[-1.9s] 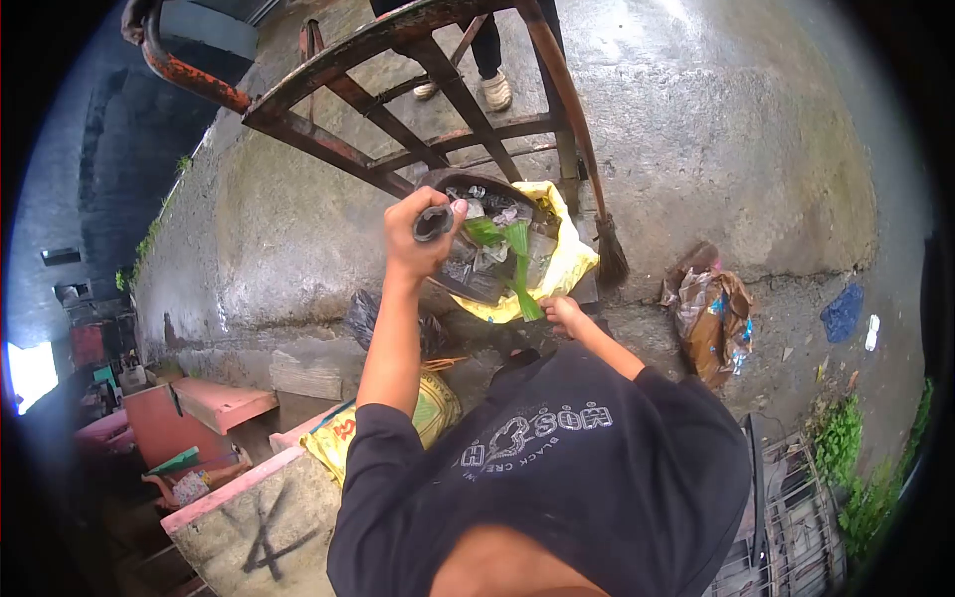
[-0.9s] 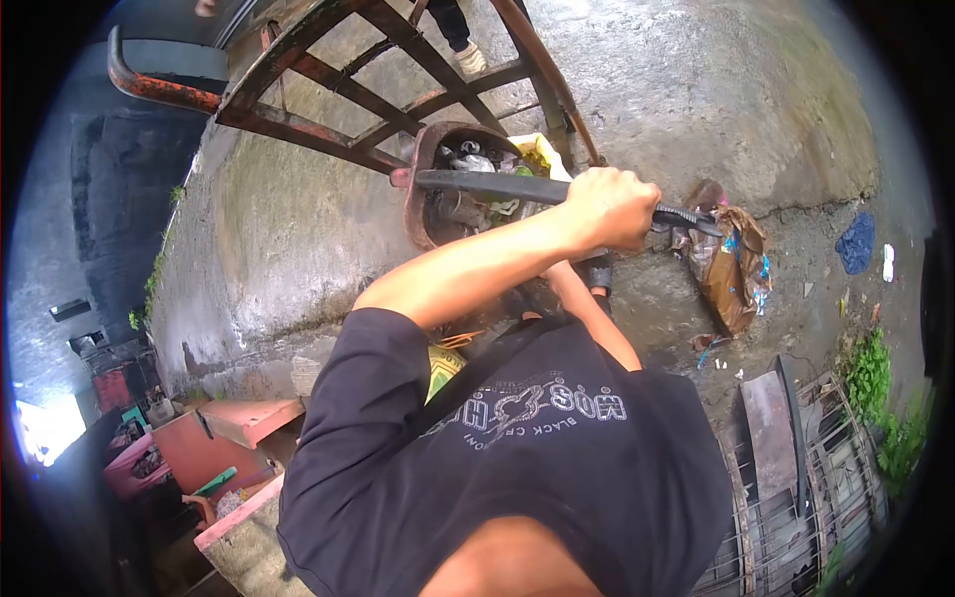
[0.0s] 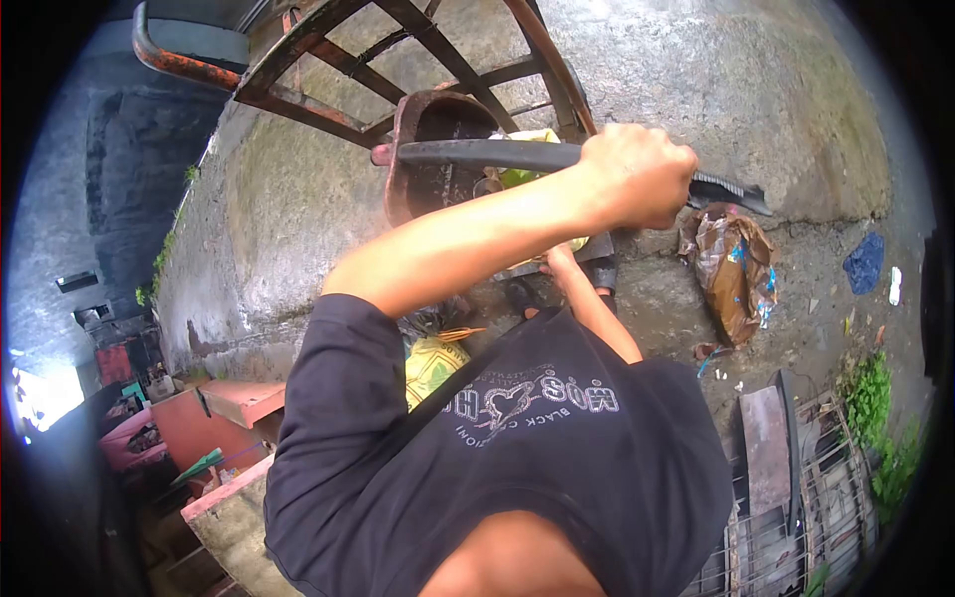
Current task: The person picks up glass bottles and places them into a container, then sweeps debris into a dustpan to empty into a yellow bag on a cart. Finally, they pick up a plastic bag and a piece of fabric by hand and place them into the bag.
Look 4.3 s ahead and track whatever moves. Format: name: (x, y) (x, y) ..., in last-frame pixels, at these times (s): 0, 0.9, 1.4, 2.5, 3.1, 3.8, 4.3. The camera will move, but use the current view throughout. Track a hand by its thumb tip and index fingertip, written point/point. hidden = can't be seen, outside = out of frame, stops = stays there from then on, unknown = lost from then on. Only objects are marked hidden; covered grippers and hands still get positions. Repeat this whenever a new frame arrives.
long-handled dustpan: (442, 157) (384, 210) (357, 239) (342, 297) (346, 296) (360, 291) (375, 268)
open pale yellow sack: (540, 187) (533, 199) (514, 199) (515, 208) (525, 194) (521, 198) (525, 208)
left hand: (661, 188)/(663, 172) (258, 195)/(250, 216) (213, 335)/(211, 335) (281, 378)/(286, 380) (276, 377)/(282, 379) (269, 369)/(278, 373) (267, 354)/(272, 357)
right hand: (538, 248)/(541, 232) (542, 247)/(558, 234) (586, 220)/(596, 206) (490, 136)/(488, 133) (472, 219)/(466, 212) (531, 109)/(533, 111) (529, 140)/(529, 134)

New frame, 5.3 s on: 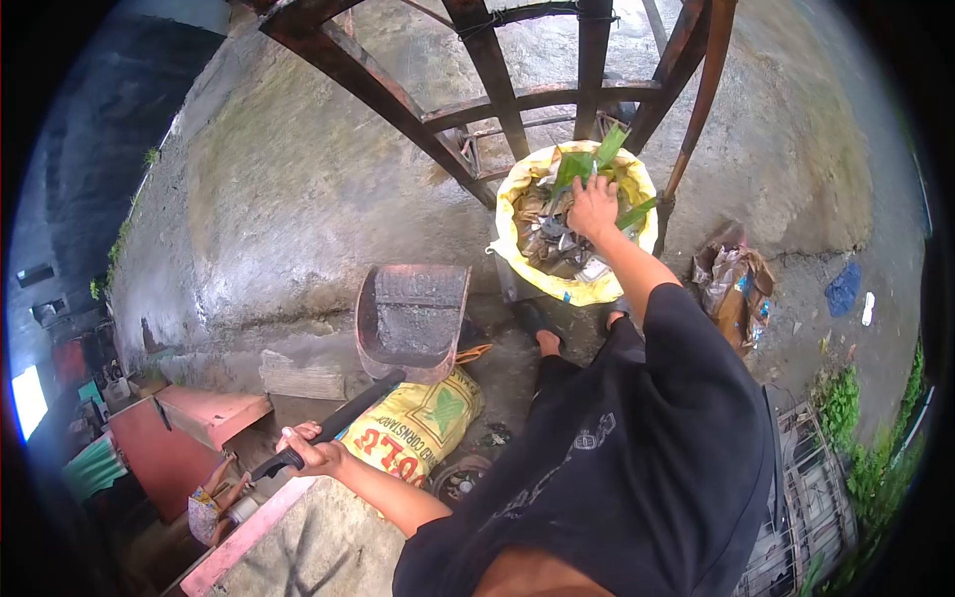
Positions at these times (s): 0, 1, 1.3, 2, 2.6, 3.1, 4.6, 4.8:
long-handled dustpan: (409, 328) (403, 360) (412, 388) (380, 330) (459, 394) (562, 467) (647, 532) (629, 543)
stick broom with wooden handle: (692, 131) (692, 131) (693, 113) (701, 434) (616, 496) (602, 534) (521, 501) (511, 504)
left hand: (286, 428)/(295, 433) (293, 463)/(306, 464) (329, 492)/(343, 483) (248, 404)/(260, 402) (264, 440)/(274, 433) (439, 507)/(438, 499) (708, 542)/(710, 532) (690, 557)/(693, 548)
right hand: (580, 201)/(580, 175) (706, 212)/(713, 192) (693, 156)/(680, 134) (697, 405)/(702, 404) (595, 506)/(587, 505) (586, 537)/(575, 542) (525, 482)/(522, 468) (511, 485)/(506, 471)

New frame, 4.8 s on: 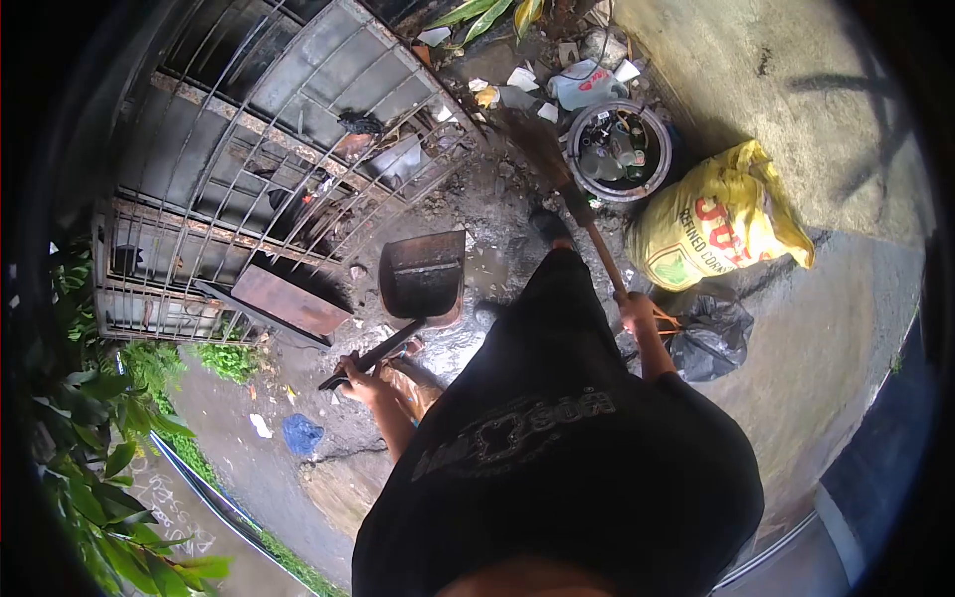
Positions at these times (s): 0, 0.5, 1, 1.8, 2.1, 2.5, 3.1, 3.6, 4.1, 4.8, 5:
long-handled dustpan: (421, 287) (438, 246) (452, 247) (442, 278) (429, 274) (439, 268) (450, 265) (459, 256) (460, 242) stops
stick broom with wooden handle: (594, 233) (581, 99) (590, 165) (589, 105) (575, 92) (600, 154) (578, 146) (587, 137) (597, 126) (587, 152) (609, 169)
left hand: (341, 355)/(344, 353) (364, 373)/(374, 368) (386, 371)/(399, 365) (383, 401)/(387, 402) (382, 402)/(390, 400) (387, 396)/(393, 391) (391, 388)/(395, 385) (387, 373)/(400, 366) (380, 363)/(391, 355) (379, 373)/(389, 369) (373, 352)/(386, 348)
right hand: (614, 291)/(622, 301) (616, 136)/(625, 148) (626, 199)/(622, 192) (642, 132)/(630, 119) (620, 124)/(607, 111) (647, 186)/(636, 173) (610, 170)/(610, 161) (611, 157)/(611, 154) (637, 160)/(631, 161) (622, 182)/(625, 180) (632, 189)/(635, 193)

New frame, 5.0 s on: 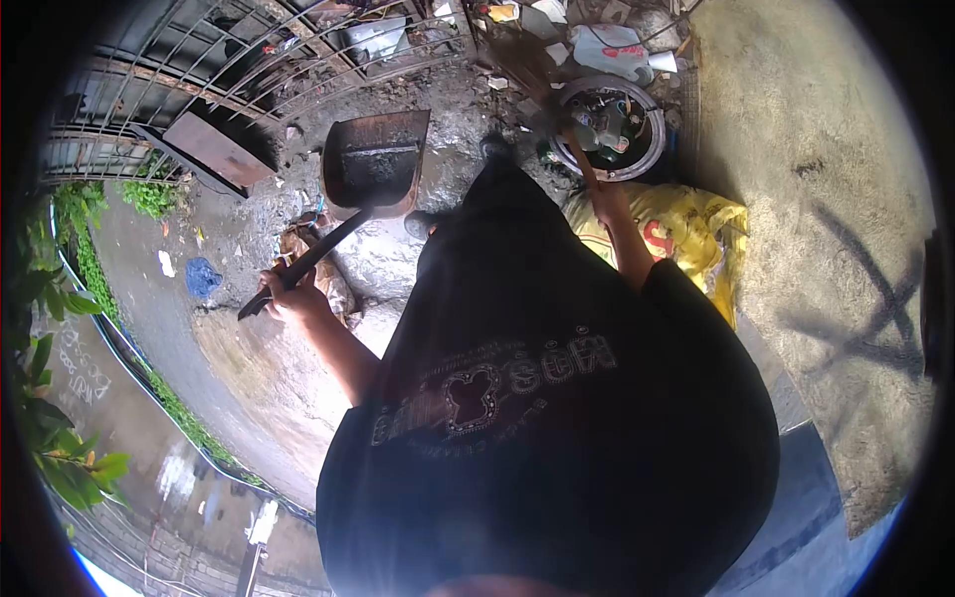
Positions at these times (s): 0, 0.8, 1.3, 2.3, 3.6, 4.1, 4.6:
long-handled dustpan: (373, 172) (379, 151) (402, 128) (412, 140) (423, 133) (426, 138) (432, 146)
stick broom with wooden handle: (576, 155) (518, 176) (473, 205) (493, 205) (498, 193) (459, 243) (507, 236)
left hand: (259, 270)/(273, 264) (332, 155)/(335, 160) (408, 140)/(404, 140) (417, 169)/(415, 160) (420, 170)/(418, 159) (414, 172)/(411, 163) (413, 177)/(412, 169)
right hand: (589, 185)/(591, 189) (529, 217)/(533, 212) (470, 271)/(481, 266) (485, 272)/(494, 267) (484, 258)/(492, 250) (453, 324)/(459, 315) (492, 294)/(499, 288)

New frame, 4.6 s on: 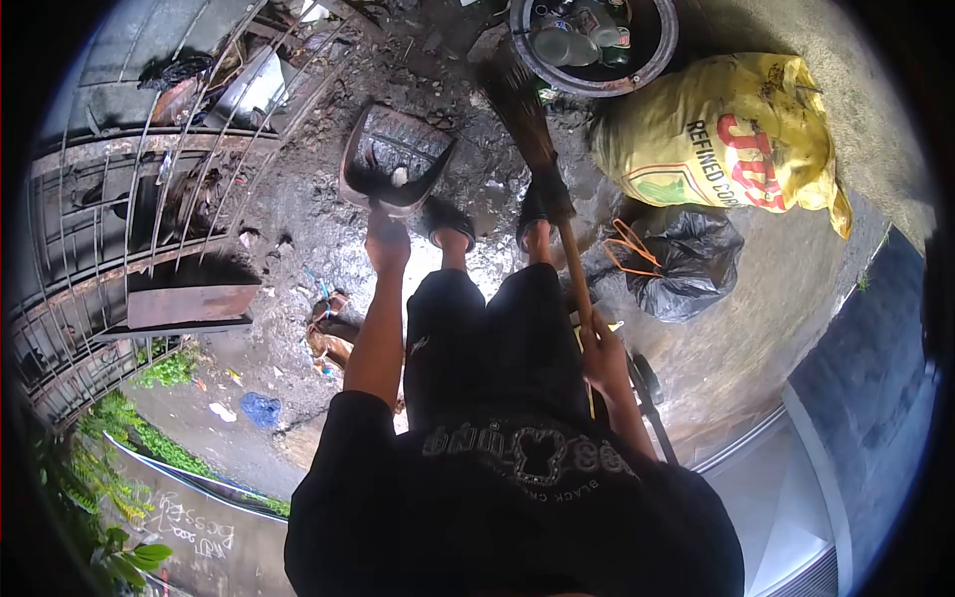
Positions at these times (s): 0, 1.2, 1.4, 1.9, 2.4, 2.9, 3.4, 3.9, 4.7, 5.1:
long-handled dustpan: (394, 164) (357, 180) (339, 190) (316, 266) (350, 328) (372, 365) (331, 377) (310, 356) (324, 362) (354, 374)
stick broom with wooden handle: (564, 231) (466, 313) (491, 284) (519, 162) (439, 162) (434, 232) (253, 262) (204, 275) (224, 331) (295, 324)
left hand: (395, 217)/(387, 208) (367, 236)/(357, 225) (325, 251)/(317, 243) (332, 314)/(323, 313) (406, 392)/(402, 396) (405, 402)/(401, 407) (362, 399)/(363, 402) (329, 373)/(331, 377) (335, 364)/(333, 369) (345, 362)/(345, 370)
right hand: (587, 325)/(590, 307) (546, 403)/(550, 376) (577, 399)/(580, 367) (680, 317)/(667, 270) (598, 212)/(568, 169) (554, 296)/(529, 253) (279, 256)/(267, 236) (178, 269)/(177, 257) (204, 322)/(198, 315) (262, 334)/(256, 310)

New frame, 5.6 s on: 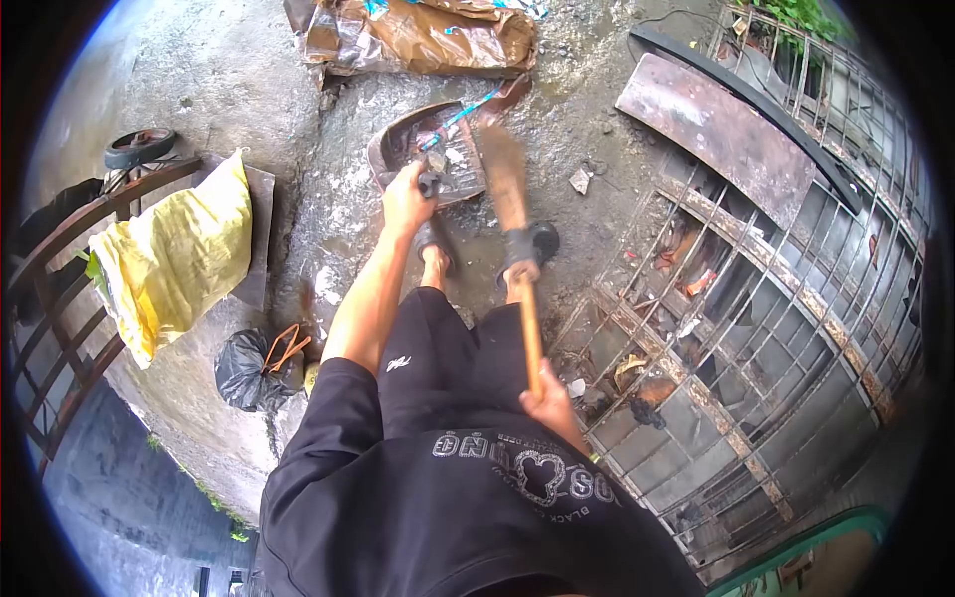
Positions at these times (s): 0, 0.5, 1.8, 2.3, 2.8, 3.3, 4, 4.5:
long-handled dustpan: (425, 155) (382, 167) hidden hidden hidden hidden hidden hidden
stick broom with wooden handle: (525, 287) (638, 347) (748, 14) hidden hidden hidden hidden hidden
left hand: (433, 182)/(424, 167) (283, 230)/(270, 225) unknown
right hand: (522, 390)/(545, 357) (601, 499)/(630, 465) (779, 98)/(776, 110) unknown

